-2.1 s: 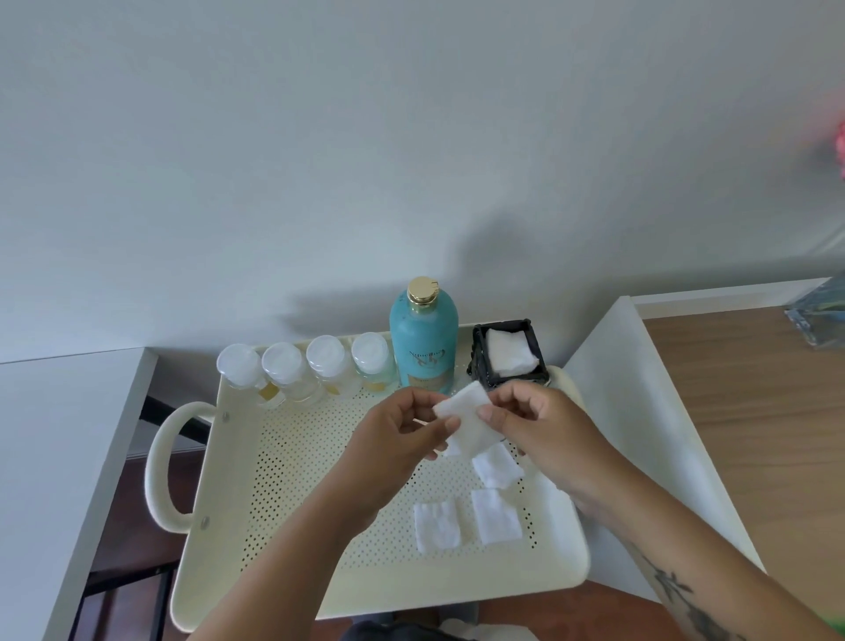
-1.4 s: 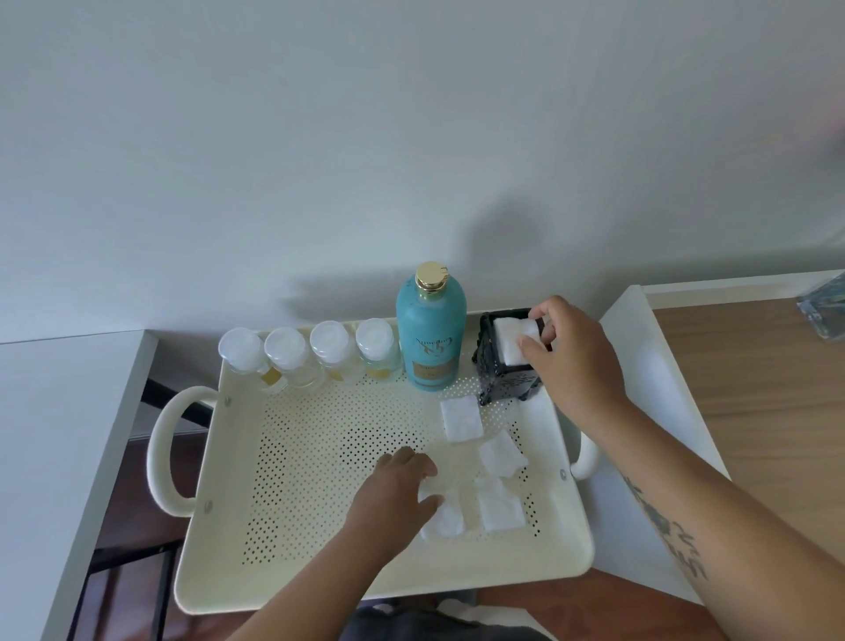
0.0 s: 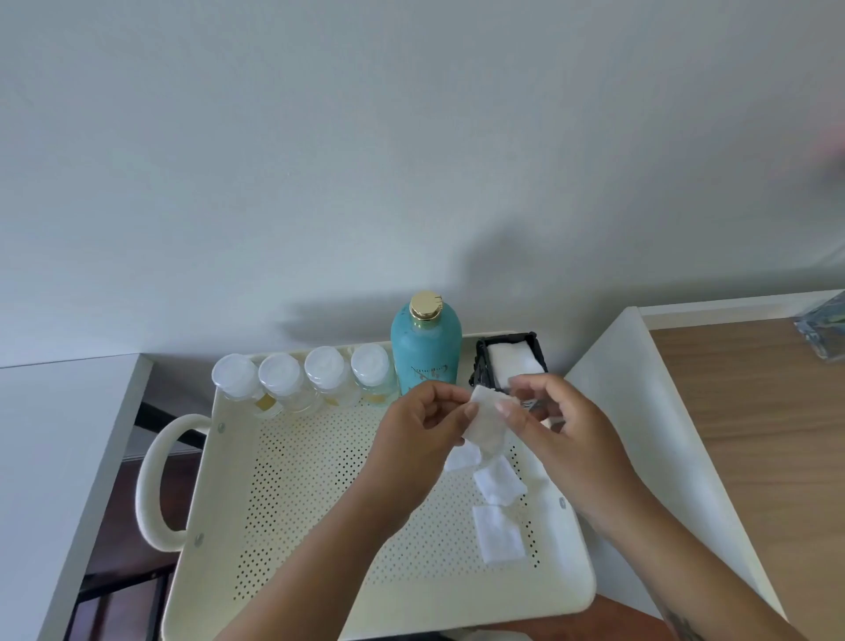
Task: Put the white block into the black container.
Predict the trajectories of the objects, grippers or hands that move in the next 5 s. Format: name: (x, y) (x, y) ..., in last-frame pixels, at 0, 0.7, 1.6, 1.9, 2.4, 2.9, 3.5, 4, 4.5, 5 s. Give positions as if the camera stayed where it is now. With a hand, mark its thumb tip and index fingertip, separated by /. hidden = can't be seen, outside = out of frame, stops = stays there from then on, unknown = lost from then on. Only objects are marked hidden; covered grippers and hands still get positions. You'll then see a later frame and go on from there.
white cotton pad: (486, 418) (513, 363) (512, 367) (514, 367) (511, 365) (511, 365) hidden hidden hidden hidden
white cotton pad: (499, 533) (499, 533) (499, 533) (501, 503) (506, 450) (522, 382) (512, 362) stops
left hand: (472, 405)/(474, 400) (471, 489)/(466, 478) (484, 514)/(482, 504) (482, 498)/(479, 492) (488, 438)/(491, 432) (462, 442)/(461, 431) (457, 455)/(450, 435) (448, 457)/(443, 435) (448, 438)/(441, 431) (449, 438)/(439, 435)
right hand: (501, 407)/(504, 388) (515, 353)/(528, 355) (507, 400)/(512, 377) (525, 393)/(528, 370) (505, 446)/(504, 418) (541, 360)/(536, 366) (528, 350)/(529, 338) (507, 403)/(508, 380) (520, 401)/(516, 378) (524, 426)/(520, 401)

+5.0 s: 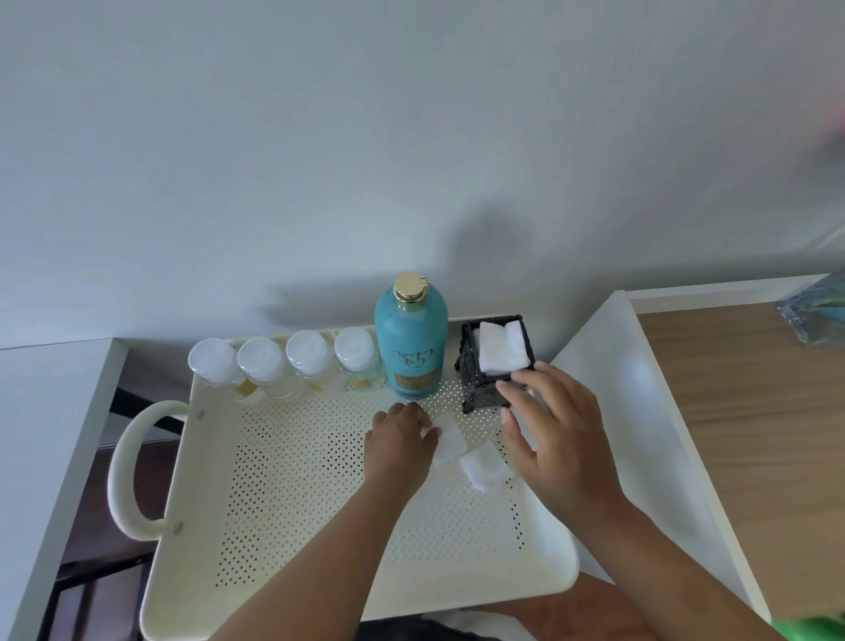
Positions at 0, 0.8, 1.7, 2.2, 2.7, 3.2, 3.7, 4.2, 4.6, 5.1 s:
white cotton pad: (446, 440) (495, 403) (500, 345) (496, 345) (496, 345) (501, 341) hidden hidden hidden hidden
white cotton pad: (486, 468) (486, 468) (486, 468) (482, 465) (463, 421) (499, 397) (507, 341) (499, 345) stops
left hand: (435, 423)/(425, 420) (486, 397)/(480, 387) (481, 454)/(464, 435) (466, 450)/(462, 446) (445, 421)/(440, 425) (473, 381)/(478, 378) (432, 414)/(432, 408) (375, 465)/(345, 426) (371, 467)/(339, 424) (370, 468)/(338, 423)
right hand: (510, 411)/(506, 385) (501, 403)/(496, 395) (524, 339)/(536, 324) (486, 395)/(492, 345) (488, 402)/(494, 346) (506, 382)/(505, 358) (518, 329)/(517, 332) (520, 338)/(529, 306) (474, 399)/(489, 344) (473, 398)/(485, 344)

